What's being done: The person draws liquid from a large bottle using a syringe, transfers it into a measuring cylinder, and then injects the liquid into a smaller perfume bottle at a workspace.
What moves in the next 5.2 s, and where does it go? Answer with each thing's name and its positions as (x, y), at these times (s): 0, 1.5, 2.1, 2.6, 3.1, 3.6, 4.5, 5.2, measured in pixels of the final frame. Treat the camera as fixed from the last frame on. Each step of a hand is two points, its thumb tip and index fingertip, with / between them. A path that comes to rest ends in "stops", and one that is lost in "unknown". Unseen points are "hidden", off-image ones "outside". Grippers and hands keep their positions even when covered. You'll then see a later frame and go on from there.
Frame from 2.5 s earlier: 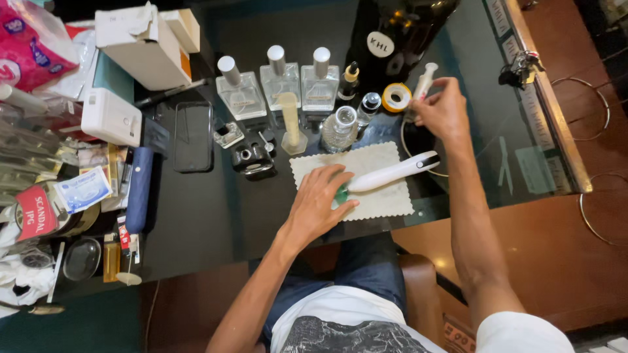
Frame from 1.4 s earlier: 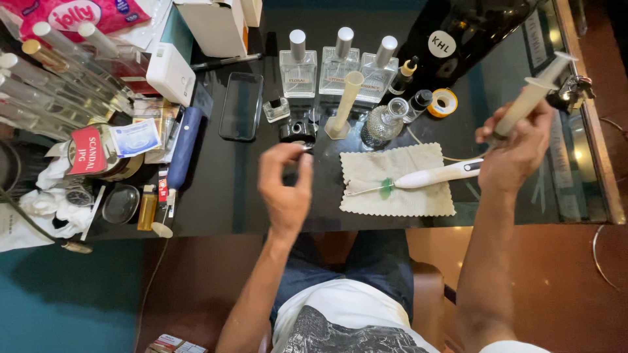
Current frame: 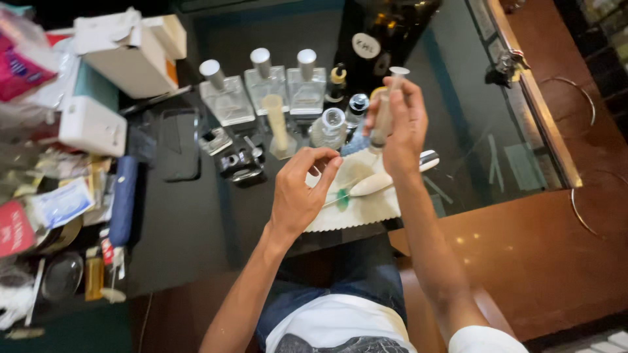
plastic syringe with thin tube: (386, 112) outside outside outside outside outside outside outside
left hand: (340, 160)/(337, 156) outside outside outside outside outside outside outside
right hand: (397, 92)/(389, 81) outside outside outside outside outside outside outside

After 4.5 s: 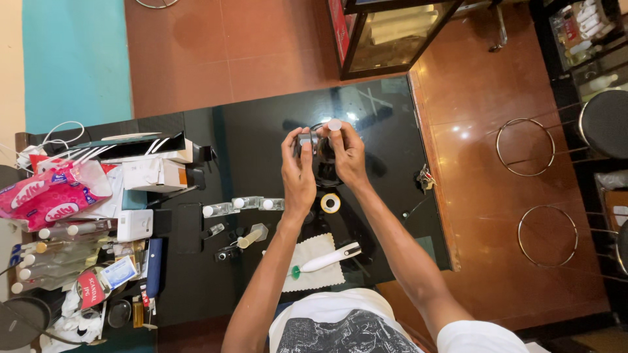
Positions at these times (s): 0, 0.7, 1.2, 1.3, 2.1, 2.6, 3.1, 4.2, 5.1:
plastic syringe with thin tube: (334, 133) (335, 135) (334, 134) (334, 133) (335, 132) (335, 133) (336, 130) (334, 127) (352, 107)
right hand: (333, 128)/(324, 127) (333, 131)/(324, 130) (332, 130)/(326, 130) (333, 130)/(326, 131) (333, 125)/(324, 132) (334, 127)/(329, 125) (333, 124)/(327, 128) (332, 121)/(322, 130) (347, 105)/(337, 88)

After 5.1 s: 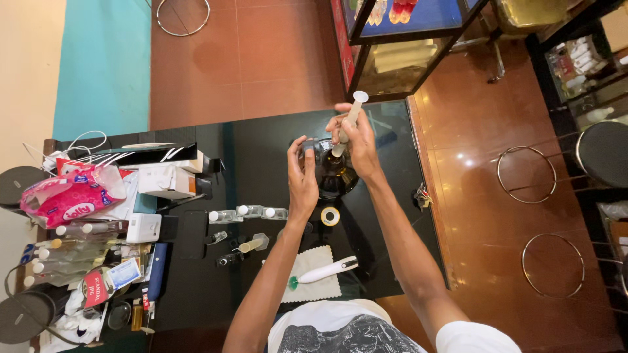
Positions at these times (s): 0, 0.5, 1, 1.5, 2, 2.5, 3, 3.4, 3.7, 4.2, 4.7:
plastic syringe with thin tube: (349, 122) (346, 115) (352, 106) (347, 104) (360, 100) (352, 111) (352, 119) (352, 123) (352, 125) (347, 130) (346, 134)
black bottle cap: (310, 151) (315, 148) (325, 144) (324, 144) (333, 142) (333, 156) stops
left hand: (307, 152)/(304, 138) (319, 151)/(308, 136) (330, 148)/(315, 130) (331, 149)/(315, 129) (340, 147)/(324, 123) (347, 162)/(330, 141) (337, 167)/(331, 141) (330, 159)/(327, 141) (331, 158)/(326, 139) (336, 159)/(329, 140) (331, 158)/(329, 139)
right hand: (345, 119)/(337, 105) (341, 119)/(340, 97) (347, 118)/(345, 106) (347, 124)/(346, 112) (363, 120)/(363, 101) (355, 131)/(351, 118) (355, 138)/(353, 127) (353, 142)/(350, 131) (355, 145)/(353, 133) (350, 149)/(349, 137) (350, 154)/(350, 140)

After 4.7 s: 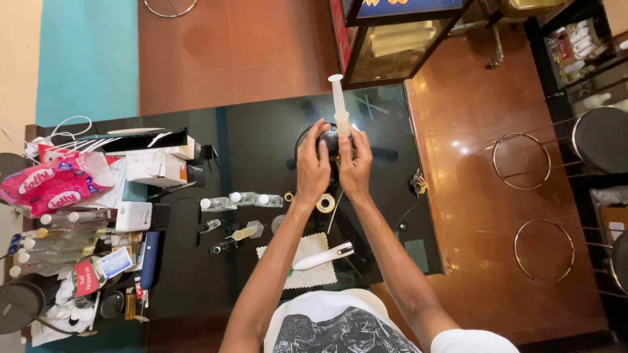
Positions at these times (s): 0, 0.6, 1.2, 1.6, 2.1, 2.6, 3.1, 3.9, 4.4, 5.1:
plastic syringe with thin tube: (341, 117) (340, 119) (327, 139) (311, 180) (313, 239) (314, 255) (328, 262) (304, 300) (299, 237) (281, 244)
plastic measuring cylinder: (246, 232) (246, 232) (246, 232) (246, 232) (246, 232) (246, 232) (244, 254) (247, 297) (253, 285) (258, 274)
left hand: (326, 142)/(324, 121) (335, 148)/(326, 126) (321, 169)/(322, 157) (299, 230)/(300, 217) (267, 286)/(265, 288) (245, 278)/(230, 268) (245, 274)/(238, 248) (245, 298)/(251, 278) (248, 278)/(257, 261) (252, 267)/(261, 248)
right hand: (346, 137)/(346, 122) (342, 140)/(342, 126) (330, 162)/(331, 146) (314, 206)/(314, 189) (306, 262)/(313, 241) (307, 265)/(315, 254) (318, 263)/(325, 255) (314, 314)/(306, 287) (313, 244)/(313, 219) (305, 244)/(283, 237)

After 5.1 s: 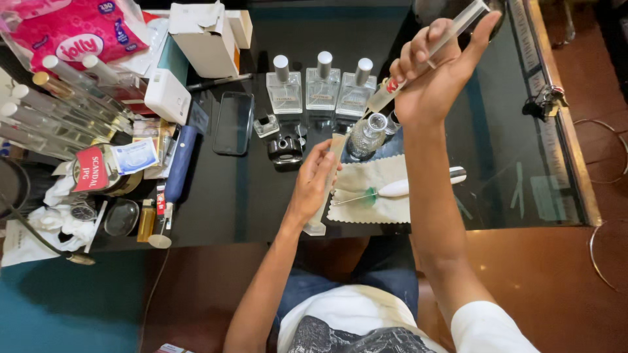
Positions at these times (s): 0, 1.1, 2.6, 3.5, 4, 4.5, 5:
plastic syringe with thin tube: (424, 59) (360, 100) (320, 136) (323, 137) (333, 137) stops
plastic measuring cylinder: (327, 184) (321, 210) (312, 231) stops
left hand: (331, 156)/(338, 142) (326, 177)/(333, 165) (314, 195)/(318, 189) (310, 196)/(317, 192) (312, 196)/(320, 195) (318, 200)/(321, 193) (311, 196)/(327, 190)
right hand: (489, 32)/(429, 48) (372, 84)/(345, 91) (318, 125)/(310, 112) (323, 112)/(332, 81) (344, 105)/(347, 85) (337, 107)/(342, 82) (341, 105)/(342, 88)

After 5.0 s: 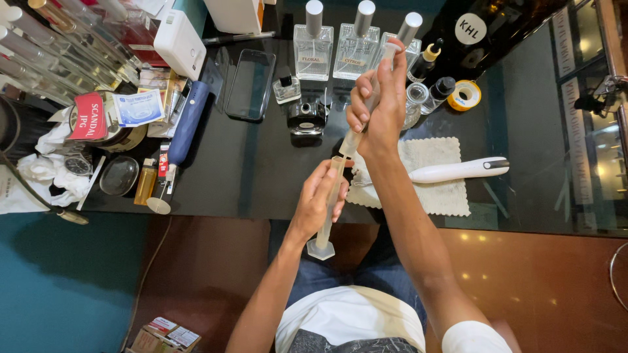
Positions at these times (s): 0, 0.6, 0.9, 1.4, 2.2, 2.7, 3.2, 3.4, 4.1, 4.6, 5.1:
plastic syringe with thin tube: (369, 101) (379, 83) (371, 90) (369, 91) (374, 91) (374, 88) (375, 90) (376, 87) stops
plastic measuring cylinder: (329, 208) (336, 198) (335, 201) (333, 197) (331, 197) (330, 197) (331, 198) (333, 197) (338, 194) (332, 197) (333, 194)
left hand: (336, 170)/(354, 166) (346, 158)/(358, 153) (346, 162)/(352, 153) (335, 158)/(349, 154) (332, 157)/(345, 153) (338, 163)/(345, 149) (336, 163)/(345, 150) (339, 161)/(348, 159) (342, 163)/(356, 156) (347, 166)/(349, 161) (333, 158)/(356, 152)
right hand: (387, 61)/(389, 40) (395, 39)/(397, 18) (391, 45)/(399, 22) (394, 42)/(396, 22) (404, 46)/(402, 26) (410, 44)/(403, 25) (409, 45)/(402, 30) (397, 43)/(404, 29) (410, 41)/(399, 35) (412, 45)/(400, 39) (413, 46)/(407, 30)

